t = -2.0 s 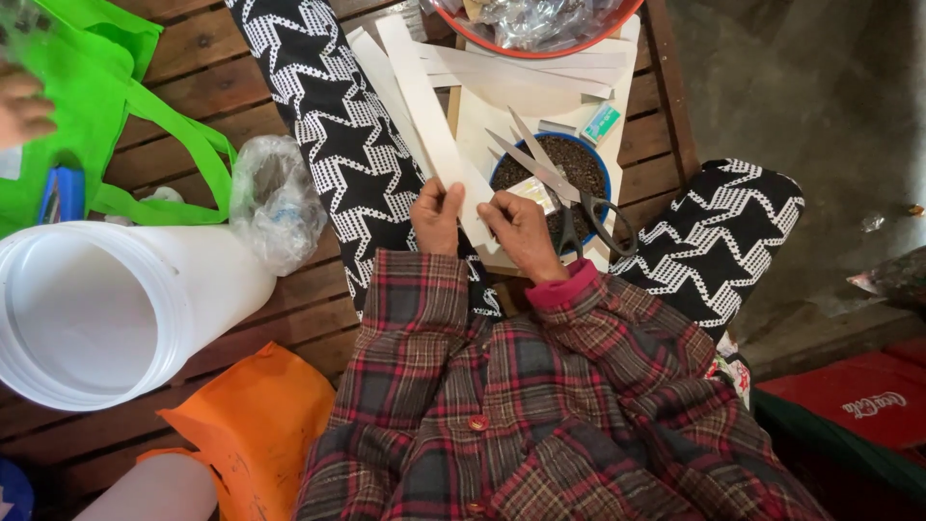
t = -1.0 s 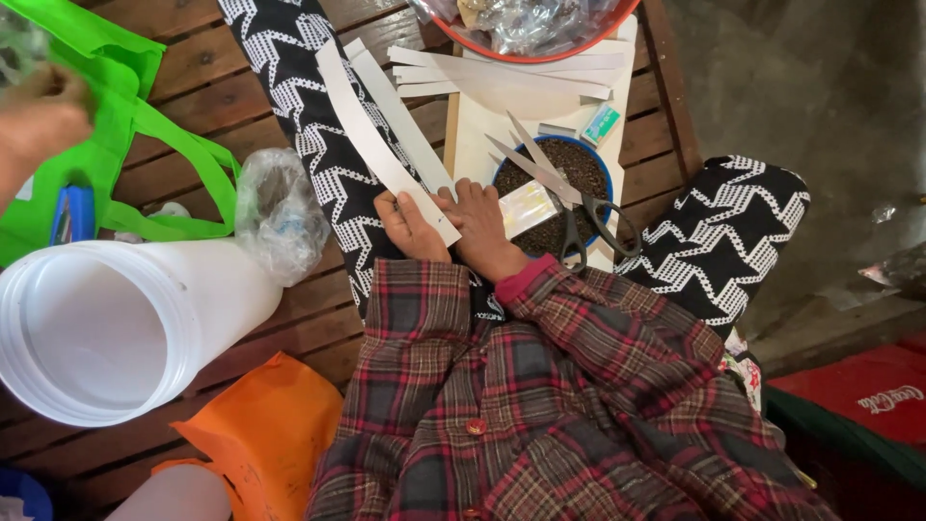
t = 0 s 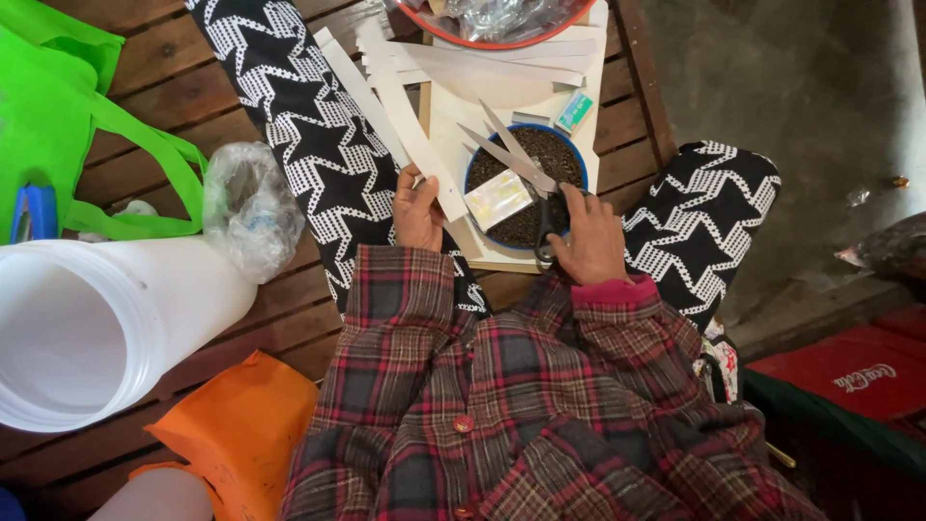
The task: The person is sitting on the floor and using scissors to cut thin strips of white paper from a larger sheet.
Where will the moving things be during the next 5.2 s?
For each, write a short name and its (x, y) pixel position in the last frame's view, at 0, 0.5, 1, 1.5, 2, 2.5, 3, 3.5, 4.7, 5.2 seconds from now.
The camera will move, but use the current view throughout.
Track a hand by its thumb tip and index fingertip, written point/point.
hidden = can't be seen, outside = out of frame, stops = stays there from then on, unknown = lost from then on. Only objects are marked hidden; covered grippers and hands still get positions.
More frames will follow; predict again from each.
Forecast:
wide white paper strip: (405, 123) (400, 117) (399, 112) (403, 126) (502, 66) (468, 75) (463, 73) (444, 68) (474, 83) (469, 77)
black-handled scissors: (546, 184) (547, 183) (546, 191) (567, 257) (583, 257) (569, 249) (542, 260) (521, 252) (511, 238) (513, 236)
left hand: (432, 179)/(425, 168) (442, 184)/(430, 169) (443, 184)/(437, 180) (441, 185)/(434, 181) (494, 181)/(496, 174) (490, 168)/(488, 170) (486, 164)/(482, 164) (477, 168)/(470, 171) (491, 187)/(487, 190) (492, 191)/(486, 191)
right hand: (551, 239)/(563, 184) (553, 239)/(572, 185) (529, 252)/(565, 193) (543, 322)/(536, 259) (553, 326)/(553, 258) (564, 302)/(551, 253) (540, 301)/(526, 274) (521, 294)/(506, 257) (506, 290)/(494, 246) (508, 283)/(500, 247)

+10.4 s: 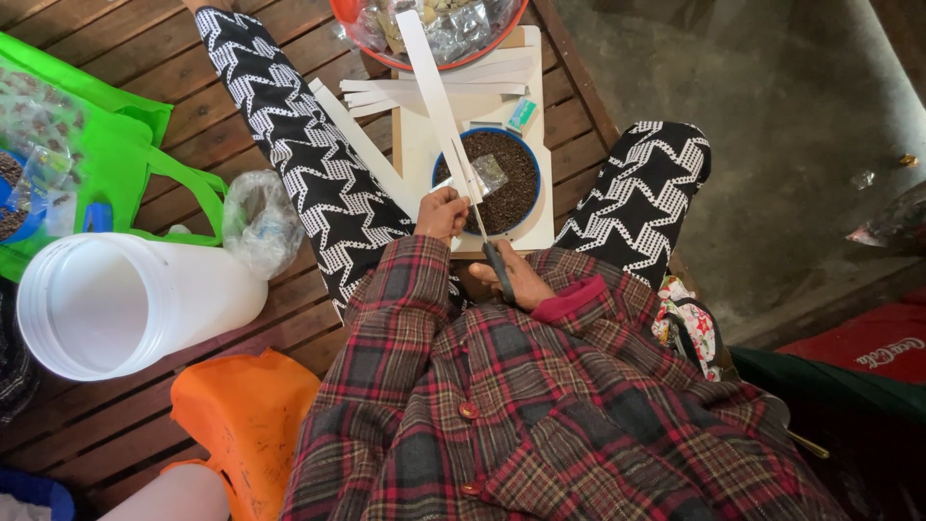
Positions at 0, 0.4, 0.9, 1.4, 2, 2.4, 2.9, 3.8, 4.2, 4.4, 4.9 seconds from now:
wide white paper strip: (438, 106) (438, 106) (439, 106) (441, 106) (443, 106) (441, 107) (437, 111) (466, 121) (472, 118) (472, 122) (466, 126)
left hand: (465, 200)/(459, 204) (465, 199)/(458, 203) (465, 199)/(459, 202) (466, 198)/(460, 202) (467, 198)/(460, 202) (467, 198)/(460, 203) (464, 198)/(458, 201) (483, 226)/(480, 224) (492, 221)/(486, 223) stops
right hand: (472, 270)/(483, 257) (472, 271)/(483, 258) (472, 270)/(484, 257) (471, 270)/(484, 258) (472, 268)/(486, 258) (473, 268)/(487, 258) (473, 266)/(484, 257) (477, 245)/(482, 240) (478, 246)/(492, 241) (479, 249)/(487, 233) (485, 254)/(488, 230)

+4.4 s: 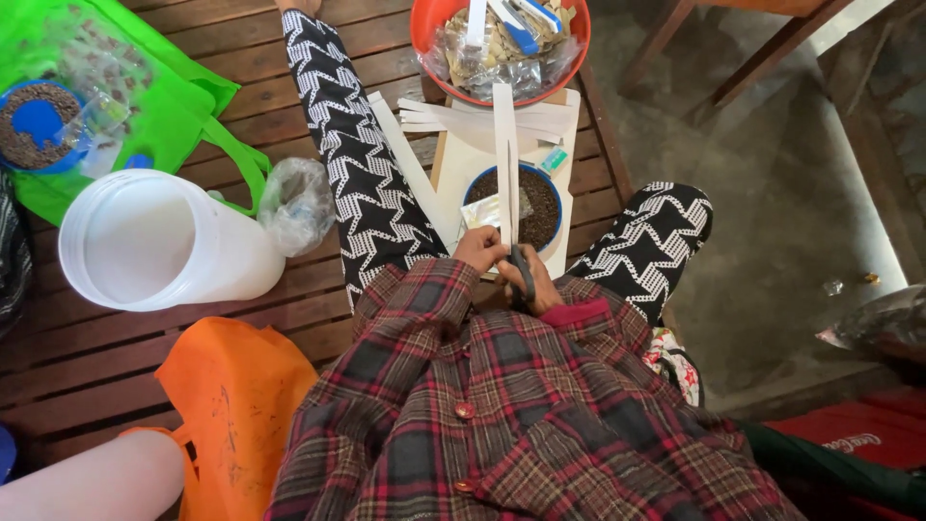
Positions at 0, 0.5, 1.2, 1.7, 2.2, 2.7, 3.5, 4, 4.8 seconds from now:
wide white paper strip: (506, 162) (501, 164) (494, 168) (474, 178) (385, 243) (426, 213) (496, 223) (512, 245) (481, 241)
black-handled scissors: (514, 243) (514, 245) (509, 246) (496, 254) (448, 293) (489, 292) (545, 297) (554, 325) (526, 313)
left hand: (505, 251)/(499, 252) (507, 248)/(501, 249) (498, 238)/(489, 216) (477, 212)/(473, 212) (409, 269)/(406, 273) (456, 260)/(461, 264) (514, 263)/(513, 273) (526, 289)/(525, 295) (502, 290)/(498, 299)
right hand: (497, 263)/(504, 253) (500, 270)/(504, 252) (500, 269)/(500, 257) (493, 291)/(494, 261) (466, 332)/(457, 299) (504, 346)/(485, 300) (557, 357)/(539, 316) (557, 390)/(540, 324) (538, 376)/(519, 314)

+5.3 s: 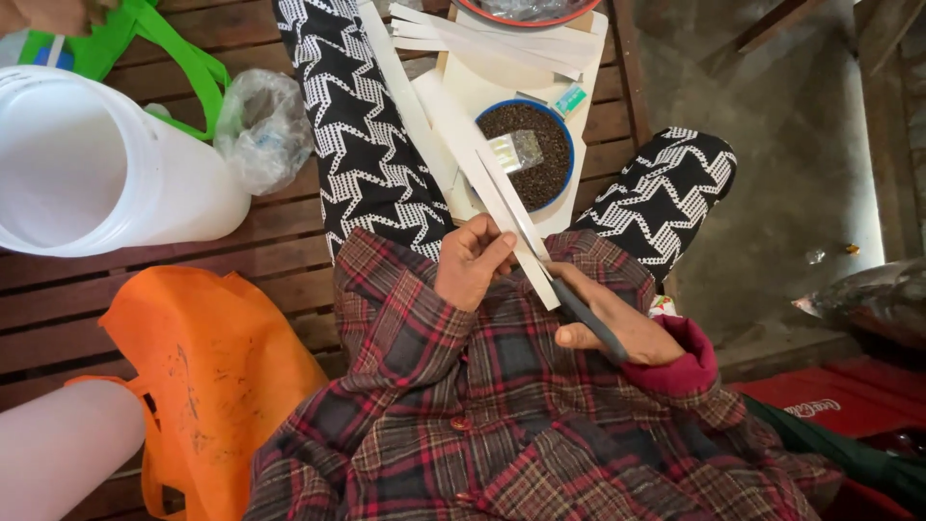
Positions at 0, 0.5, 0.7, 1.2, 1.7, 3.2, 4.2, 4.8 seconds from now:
wide white paper strip: (485, 181) (488, 179) (487, 180) (484, 182) (482, 182) (489, 171) (483, 151) (473, 148)
left hand: (513, 238)/(504, 248) (515, 238)/(506, 247) (512, 238)/(505, 247) (509, 239)/(504, 249) (512, 239)/(506, 251) (517, 239)/(513, 251) (500, 220)/(492, 219) (485, 187)/(486, 190)
right hand: (553, 339)/(535, 274) (547, 342)/(533, 272) (548, 341)/(534, 275) (540, 341)/(533, 276) (539, 341)/(536, 277) (537, 335)/(536, 281) (529, 334)/(533, 280) (531, 345)/(534, 280)

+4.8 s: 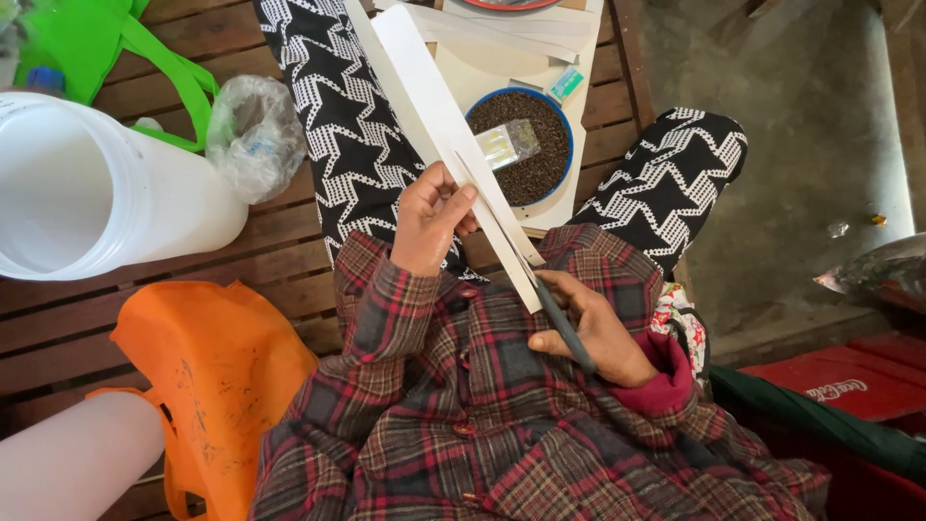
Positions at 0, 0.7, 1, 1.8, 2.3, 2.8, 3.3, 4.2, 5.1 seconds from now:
wide white paper strip: (457, 148) (487, 175) (484, 182) (478, 182) (481, 188) stops
left hand: (472, 188)/(474, 190) (506, 224)/(506, 225) (506, 233)/(506, 237) (504, 236)/(506, 238) (503, 234)/(508, 241) (501, 235)/(506, 240) (501, 234)/(506, 239) (505, 238)/(510, 240) (462, 182)/(462, 193)
right hand: (528, 346)/(530, 278) (535, 357)/(530, 267) (534, 362)/(526, 263) (544, 364)/(520, 269) (530, 363)/(524, 271) (530, 358)/(527, 273) (528, 352)/(529, 275) (524, 346)/(525, 288) (525, 344)/(525, 290)

